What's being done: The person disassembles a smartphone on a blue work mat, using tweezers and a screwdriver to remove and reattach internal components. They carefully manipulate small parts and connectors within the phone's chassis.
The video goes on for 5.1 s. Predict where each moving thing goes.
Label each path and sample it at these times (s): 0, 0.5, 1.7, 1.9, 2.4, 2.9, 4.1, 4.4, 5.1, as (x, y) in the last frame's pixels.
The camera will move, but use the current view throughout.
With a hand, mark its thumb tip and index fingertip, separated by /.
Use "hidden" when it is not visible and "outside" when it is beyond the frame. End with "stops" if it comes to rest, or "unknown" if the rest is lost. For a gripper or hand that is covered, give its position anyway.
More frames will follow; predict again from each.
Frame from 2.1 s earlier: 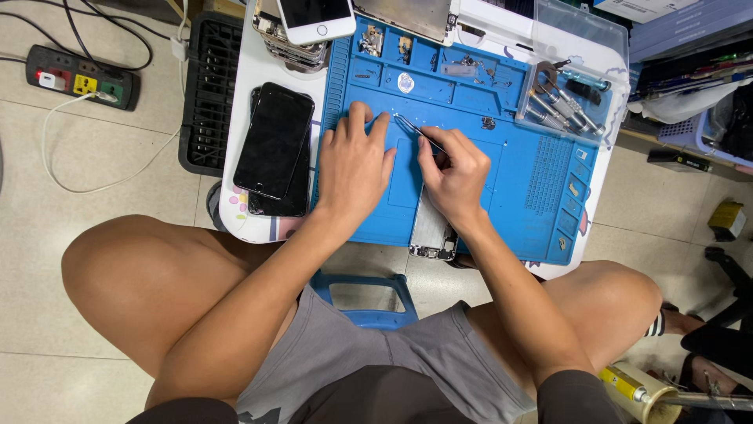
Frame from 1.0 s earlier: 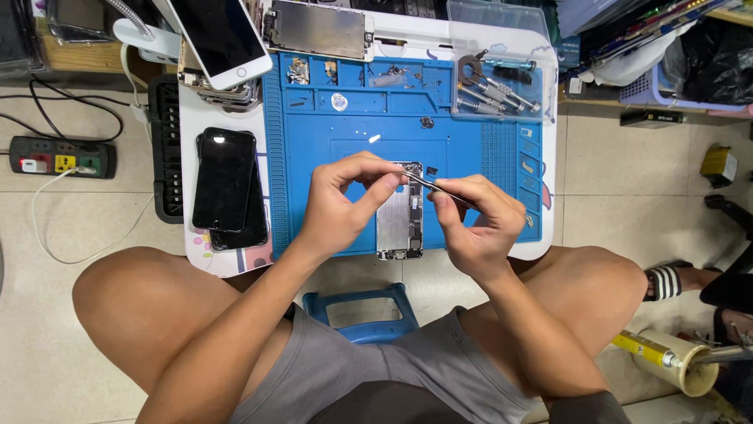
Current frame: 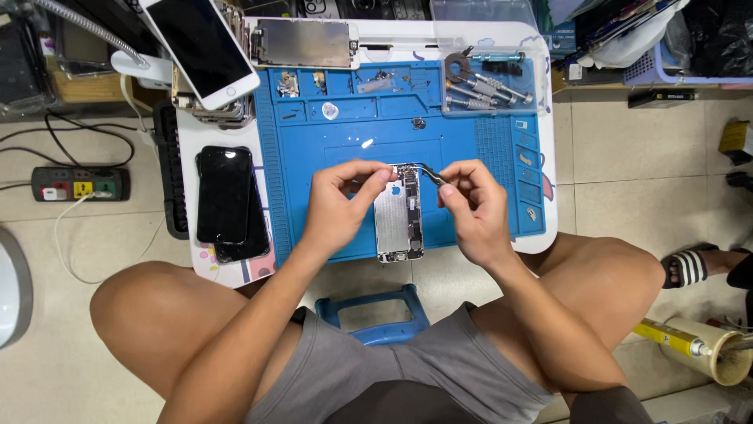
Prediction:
curved metal tweezers: (435, 178) (438, 195) (397, 198) (397, 198) (398, 190) (393, 184) (390, 183) (390, 185) (438, 145)
left hand: (391, 173)/(394, 166) (395, 184)/(401, 178) (368, 187)/(375, 185) (368, 184)/(375, 181) (374, 205)/(365, 184) (377, 204)/(371, 180) (374, 203)/(373, 169) (373, 204)/(372, 169) (379, 204)/(373, 168)
right hand: (445, 182)/(441, 177) (425, 190)/(419, 185) (400, 198)/(393, 194) (399, 199)/(393, 191) (397, 187)/(391, 183) (393, 184)/(388, 180) (394, 184)/(386, 182) (394, 184)/(386, 181) (440, 152)/(439, 137)

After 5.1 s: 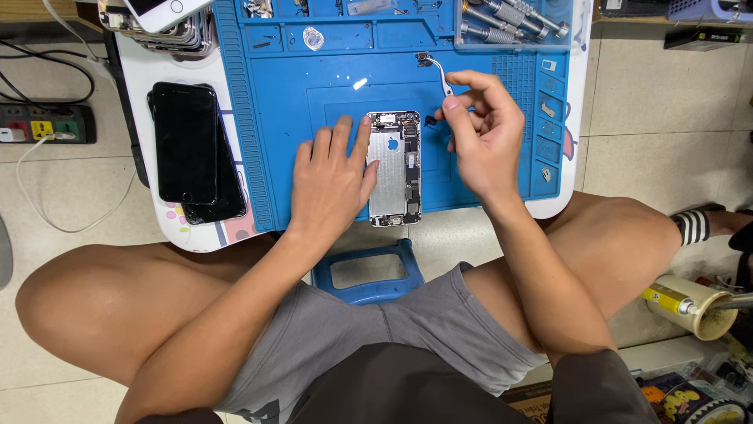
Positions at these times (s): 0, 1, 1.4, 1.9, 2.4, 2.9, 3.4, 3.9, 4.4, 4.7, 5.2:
curved metal tweezers: (447, 90) (380, 68) (499, 84) (513, 143) (526, 126) stops
silver precision screwdriver: (504, 13) (504, 13) (504, 13) (504, 13) (510, 13) (561, 107) (500, 96) (474, 128) (476, 139) (468, 135) (471, 128)
left hand: (375, 161)/(367, 117) (307, 78)/(298, 66) (280, 74)/(293, 80) (337, 68)/(349, 78) (357, 84)/(361, 96) (354, 88)/(361, 95) (363, 111)/(371, 115) (384, 133)/(397, 134) (388, 134)/(401, 131) (385, 129)/(398, 128) (390, 127)/(402, 126)
right hand: (449, 100)/(449, 80) (436, 68)/(435, 70) (508, 101)/(518, 118) (507, 131)/(520, 143) (531, 26)/(537, 17) (549, 96)/(557, 98) (483, 93)/(488, 106) (444, 126)/(455, 119) (438, 135)/(447, 127) (429, 132)/(438, 123) (436, 127)/(445, 117)

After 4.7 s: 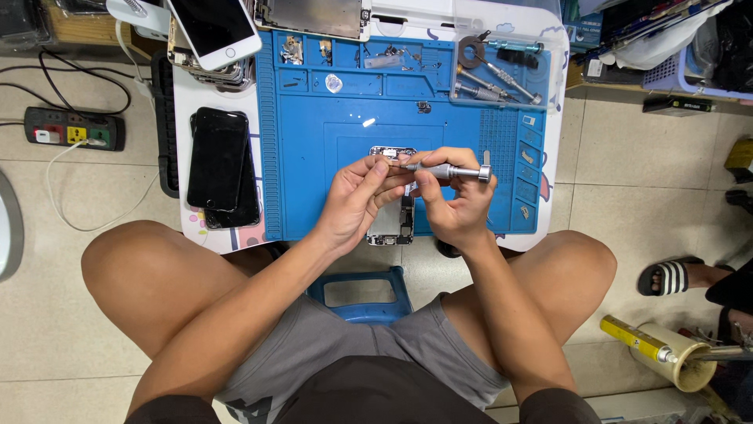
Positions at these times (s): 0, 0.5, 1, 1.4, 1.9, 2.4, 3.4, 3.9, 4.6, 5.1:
silver precision screwdriver: (448, 172) (452, 167) (453, 169) (450, 172) (481, 178) (477, 219) (468, 204) (471, 182) (478, 191) (468, 199)
left hand: (385, 162)/(396, 162) (388, 161)/(398, 161) (390, 162)/(398, 163) (391, 161)/(397, 162) (406, 179)/(411, 176) (407, 196)/(412, 198) (404, 185)/(411, 185) (409, 187)/(414, 179) (398, 186)/(408, 184) (399, 187)/(410, 185)
right hand: (418, 168)/(426, 161) (424, 164)/(432, 157) (426, 165)/(435, 160) (422, 167)/(432, 162) (466, 172)/(470, 168) (442, 216)/(454, 205) (436, 198)/(449, 194) (448, 178)/(452, 176) (456, 187)/(461, 184) (440, 194)/(451, 189)

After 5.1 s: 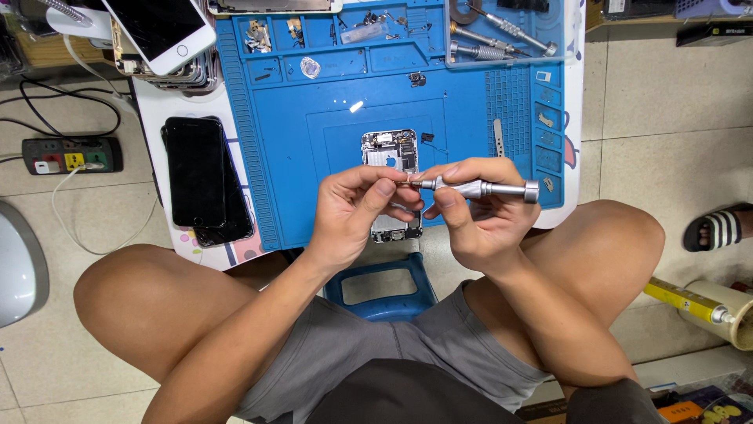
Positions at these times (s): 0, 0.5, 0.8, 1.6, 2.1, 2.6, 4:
silver precision screwdriver: (474, 188) (475, 194) (474, 188) (470, 170) (467, 169) (464, 172) (450, 131)
left hand: (393, 182)/(406, 176) (394, 186)/(402, 182) (397, 189)/(403, 180) (404, 188)/(400, 182) (403, 184)/(400, 178) (399, 189)/(396, 183) (404, 139)/(395, 125)
right hand: (439, 187)/(453, 179) (440, 194)/(451, 184) (442, 187)/(452, 179) (449, 168)/(449, 163) (447, 168)/(445, 163) (442, 173)/(445, 167) (435, 126)/(434, 123)

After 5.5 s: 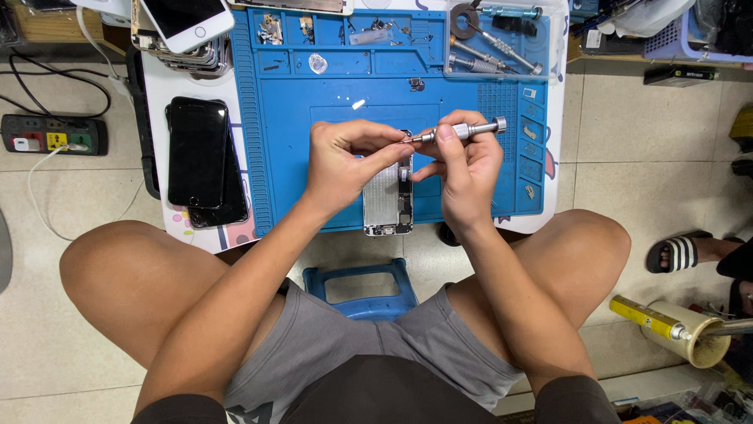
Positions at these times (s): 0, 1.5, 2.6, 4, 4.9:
silver precision screwdriver: (459, 132) (399, 111) (387, 117) (377, 118) (366, 115)
left hand: (409, 149)/(407, 135) (381, 185)/(365, 139) (384, 183)/(360, 142) (384, 185)/(360, 152) (384, 186)/(361, 145)
right hand: (444, 126)/(443, 125) (378, 113)/(383, 113) (367, 122)/(370, 121) (353, 123)/(364, 98) (362, 111)/(363, 108)

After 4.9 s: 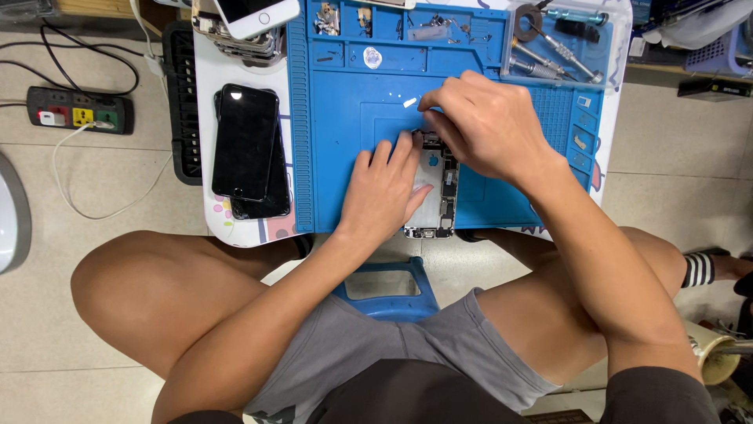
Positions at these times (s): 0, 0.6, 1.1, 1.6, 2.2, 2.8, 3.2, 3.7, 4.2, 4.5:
curved metal tweezers: (546, 161) (546, 161) (546, 161) (546, 161) (546, 161) (546, 161) (546, 161) (546, 161) (546, 162) (571, 165)
silver precision screwdriver: (433, 113) hidden hidden hidden hidden (599, 9) (553, 45) stops
opened smartphone chassis: (432, 185) (432, 185) (432, 185) (432, 185) (432, 185) (432, 185) (429, 182) (409, 173) (393, 168) (395, 173)
left hand: (431, 186)/(413, 142) (430, 187)/(415, 141) (431, 186)/(411, 150) (431, 188)/(419, 140) (431, 188)/(416, 142) (429, 186)/(422, 139) (408, 182)/(420, 160) (379, 166)/(412, 160) (435, 186)/(428, 137) (420, 201)/(439, 156)
right hand: (429, 108)/(430, 106) (435, 109)/(423, 100) (418, 102)/(426, 105) (427, 102)/(427, 104) (425, 106)/(428, 102) (622, 7)/(611, 11) (562, 54)/(566, 39) (569, 67)/(572, 75) (536, 183)/(540, 187) (516, 168)/(524, 165)

